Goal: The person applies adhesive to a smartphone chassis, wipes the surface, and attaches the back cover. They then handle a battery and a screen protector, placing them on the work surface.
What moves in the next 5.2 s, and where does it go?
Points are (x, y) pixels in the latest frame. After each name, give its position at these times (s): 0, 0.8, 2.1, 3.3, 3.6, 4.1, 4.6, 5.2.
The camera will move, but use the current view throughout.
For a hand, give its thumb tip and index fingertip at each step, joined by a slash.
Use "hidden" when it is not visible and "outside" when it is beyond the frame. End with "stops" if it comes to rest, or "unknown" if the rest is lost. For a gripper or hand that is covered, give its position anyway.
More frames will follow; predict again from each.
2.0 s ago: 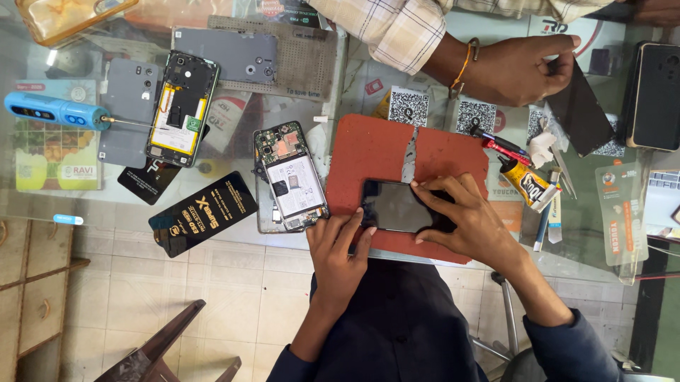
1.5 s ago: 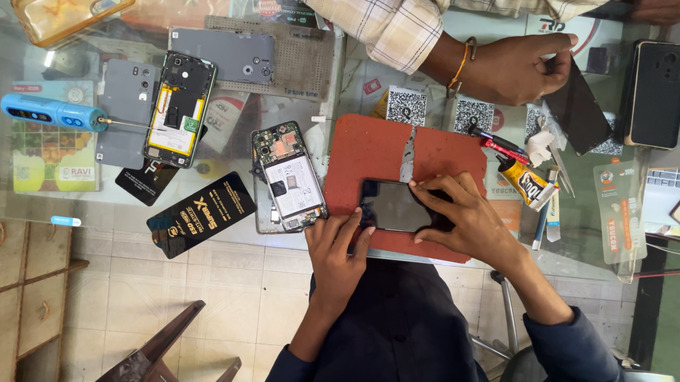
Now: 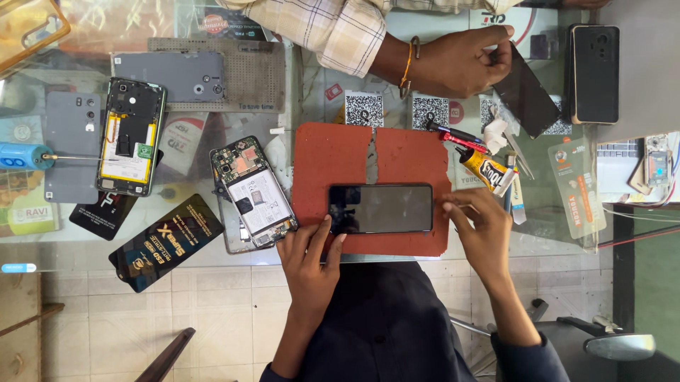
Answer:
right hand: (447, 205)/(446, 196) (437, 182)/(437, 183) (423, 234)/(422, 183) (421, 237)/(413, 184) (421, 237)/(414, 186) (421, 238)/(414, 187) (421, 239)/(413, 186) (451, 232)/(442, 224)

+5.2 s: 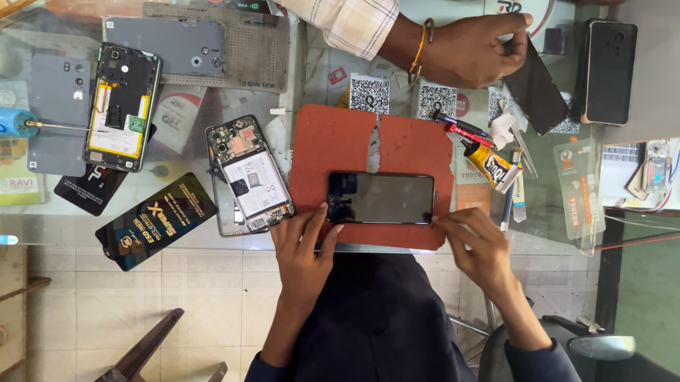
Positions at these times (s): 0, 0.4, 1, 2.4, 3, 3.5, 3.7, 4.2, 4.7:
left hand: (340, 226)/(325, 208) (336, 227)/(326, 212) (336, 227)/(326, 213) (325, 238)/(327, 221) (323, 242)/(326, 219) (323, 242)/(326, 222) (322, 242)/(331, 219) stops
right hand: (449, 226)/(442, 218) (449, 234)/(434, 222) (436, 234)/(427, 220) (352, 235)/(345, 219) (341, 235)/(336, 222) (340, 231)/(335, 217) (355, 234)/(351, 219) (415, 235)/(410, 220) (406, 228)/(398, 214)

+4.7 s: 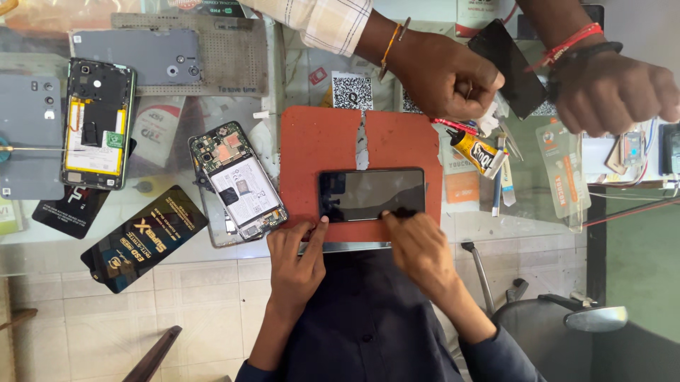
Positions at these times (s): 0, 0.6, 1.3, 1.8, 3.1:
right hand: (400, 222)/(391, 209) (403, 221)/(393, 205) (400, 218)/(390, 204) (401, 214)/(390, 200) (411, 211)/(417, 179)

